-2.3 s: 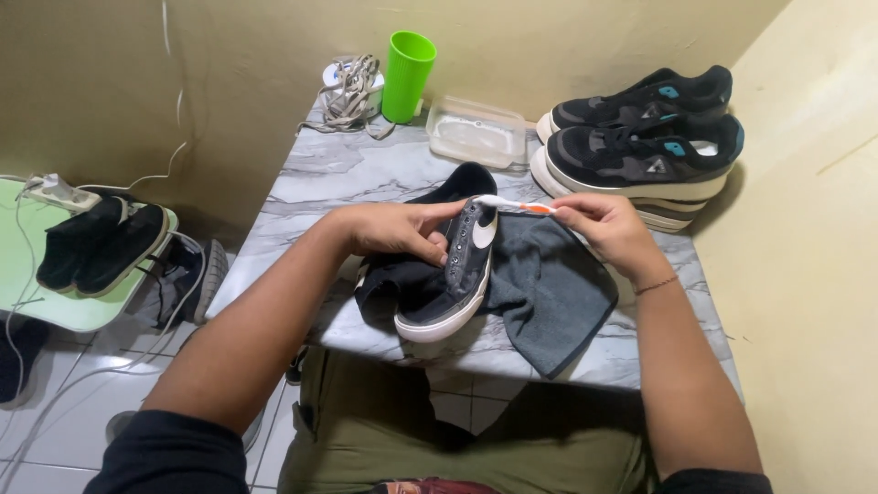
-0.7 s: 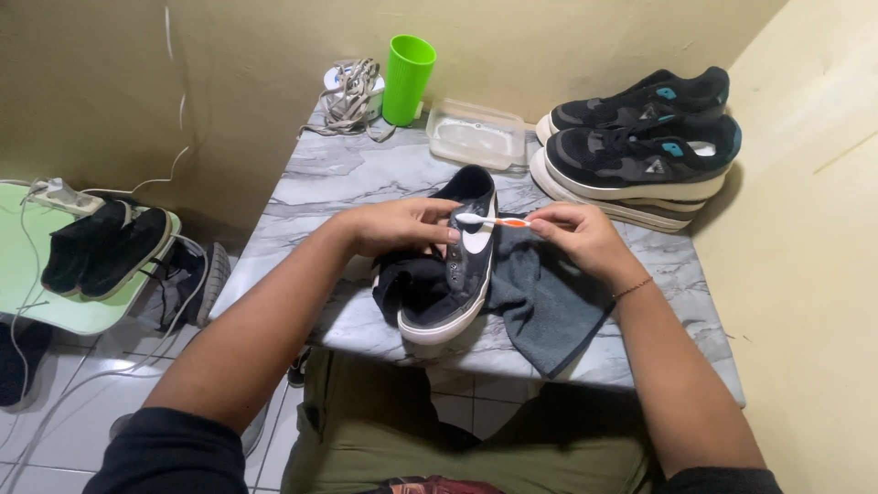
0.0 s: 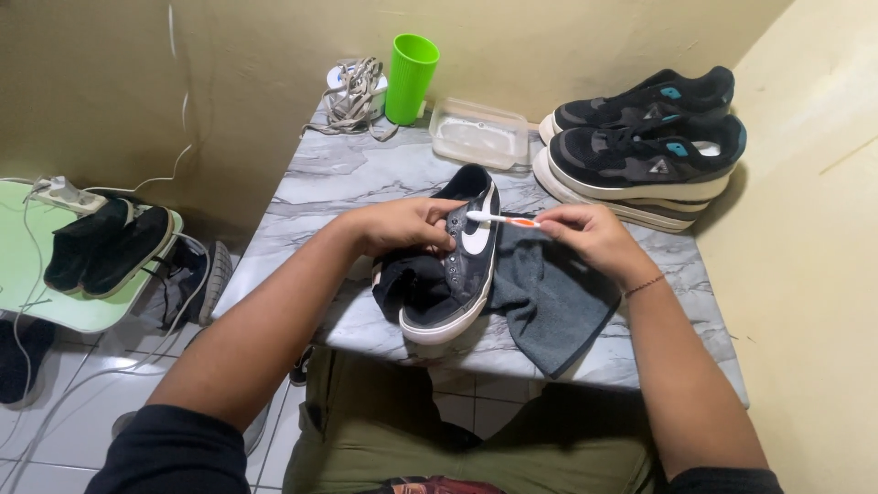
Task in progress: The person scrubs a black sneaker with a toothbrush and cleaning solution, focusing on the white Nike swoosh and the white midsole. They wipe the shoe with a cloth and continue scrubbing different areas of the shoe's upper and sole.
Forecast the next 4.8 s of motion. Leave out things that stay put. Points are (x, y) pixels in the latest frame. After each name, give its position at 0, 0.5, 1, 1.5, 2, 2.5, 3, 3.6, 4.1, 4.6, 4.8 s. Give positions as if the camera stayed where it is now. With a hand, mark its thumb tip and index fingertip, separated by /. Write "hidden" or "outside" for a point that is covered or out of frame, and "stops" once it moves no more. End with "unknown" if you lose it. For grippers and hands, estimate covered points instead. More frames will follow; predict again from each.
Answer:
orange and white toothbrush: (516, 221) (523, 207) (518, 209) (526, 196) (520, 211) (512, 223) (523, 213) (532, 209) (518, 213) (520, 210) (525, 202)
right hand: (540, 227)/(533, 222) (546, 208)/(539, 203) (537, 209)/(531, 203) (548, 201)/(543, 196) (540, 213)/(531, 210) (533, 221)/(526, 217) (546, 215)/(540, 209) (557, 209)/(549, 204) (540, 215)/(531, 211) (542, 215)/(533, 210) (551, 208)/(541, 206)

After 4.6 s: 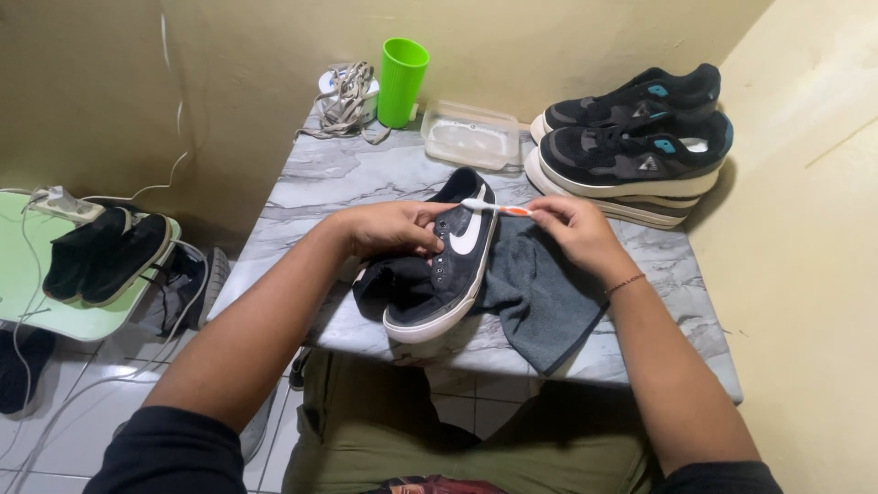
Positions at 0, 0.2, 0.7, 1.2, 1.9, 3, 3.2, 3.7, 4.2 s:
orange and white toothbrush: (512, 210) (517, 202) (526, 197) (502, 227) (489, 239) (493, 247) stops
left hand: (440, 249)/(472, 210) (440, 250)/(471, 203) (438, 248)/(466, 201) (438, 248)/(466, 201) (434, 249)/(478, 214) (439, 266)/(466, 245) stops
right hand: (533, 214)/(525, 209) (542, 208)/(533, 205) (551, 202)/(543, 198) (523, 230)/(515, 227) (513, 239)/(506, 235) (522, 245)/(513, 240) (523, 247)/(515, 243) stops

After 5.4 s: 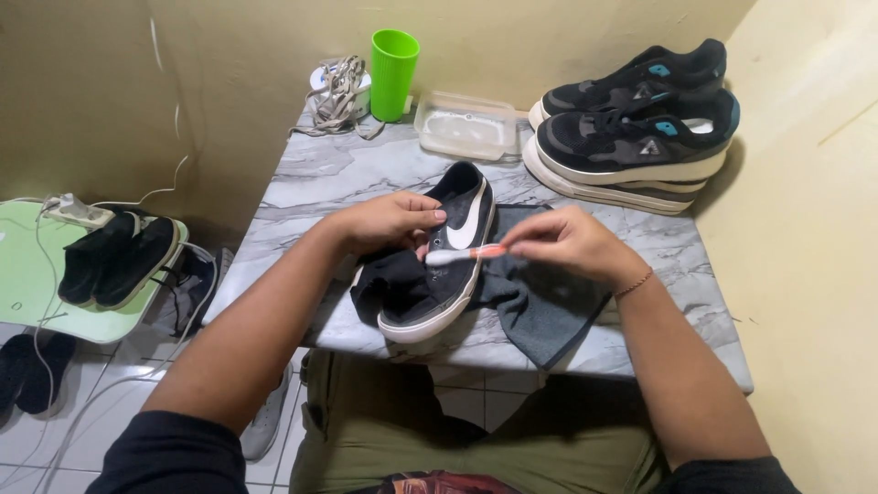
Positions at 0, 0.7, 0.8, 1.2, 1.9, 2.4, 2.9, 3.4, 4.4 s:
orange and white toothbrush: (481, 252) (490, 220) (495, 215) (490, 251) (487, 262) (527, 146) (487, 137) (471, 126) (471, 126)
gray and yellow cloth: (540, 288) (540, 288) (540, 288) (540, 288) (540, 288) (540, 288) (540, 288) (540, 288) (497, 282)
left hand: (444, 217)/(444, 231) (436, 180)/(449, 231) (433, 170)/(457, 228) (429, 169)/(458, 227) (431, 174)/(458, 226) (436, 180)/(462, 224) (450, 212)/(451, 230) (453, 231)/(455, 237) (458, 212)/(462, 229)
right hand: (511, 253)/(499, 246) (518, 231)/(509, 221) (525, 226)/(516, 216) (520, 256)/(510, 247) (515, 263)/(504, 257) (555, 172)/(547, 151) (504, 148)/(503, 120) (547, 238)/(569, 221) (453, 208)/(467, 218)

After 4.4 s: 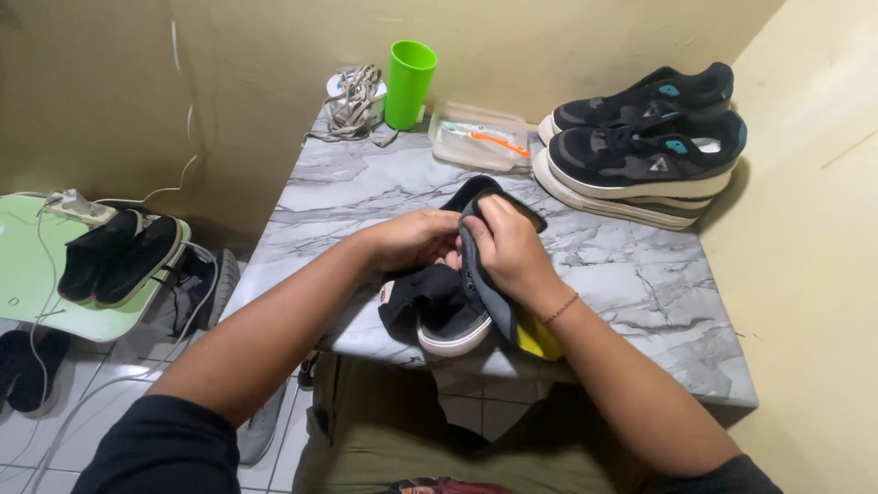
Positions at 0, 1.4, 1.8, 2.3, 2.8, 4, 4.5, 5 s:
black sneaker with white swoosh: (450, 277) (459, 279) (460, 281) (464, 283) (465, 274) (469, 255) (480, 239) (456, 243)
gray and yellow cloth: (508, 291) (530, 298) (542, 295) (521, 299) (593, 293) (579, 300) stops
left hand: (468, 221)/(472, 238) (489, 228)/(495, 252) (507, 285)/(541, 246) (506, 294)/(523, 222) (459, 208)/(473, 178) (476, 196)/(494, 201) (519, 187)/(529, 180) (538, 274)/(527, 265)
right hand: (467, 217)/(479, 227) (553, 250)/(540, 234) (580, 282)/(561, 246) (507, 327)/(510, 301) (666, 289)/(664, 263) (522, 314)/(520, 277) (501, 288)/(534, 233) (560, 303)/(544, 252)

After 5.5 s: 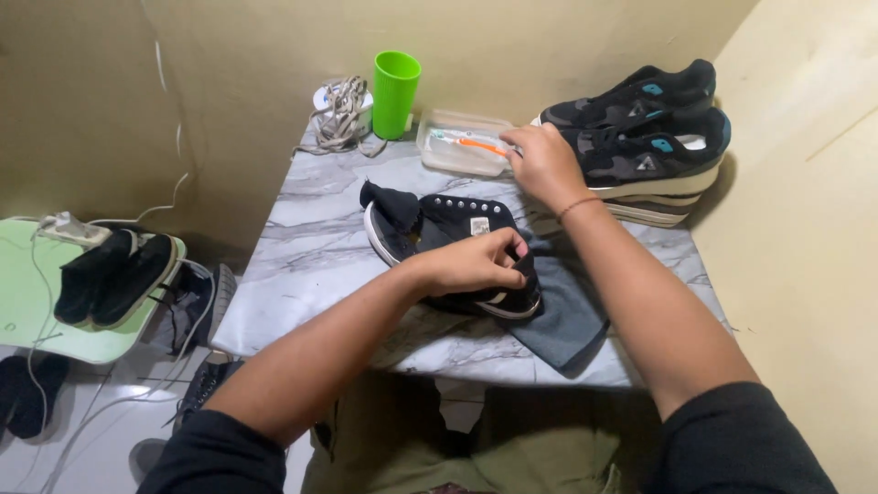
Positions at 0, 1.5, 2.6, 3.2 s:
black sneaker with white swoosh: (447, 250) (435, 218) (436, 226) (436, 228)
orange and white toothbrush: (475, 143) (588, 198) (549, 233) (551, 239)
left hand: (524, 284)/(523, 262) (502, 210)/(507, 204) (502, 228)/(511, 227) (503, 229)/(512, 226)
right hand: (506, 154)/(502, 140) (598, 194)/(591, 191) (558, 230)/(559, 226) (567, 231)/(567, 228)

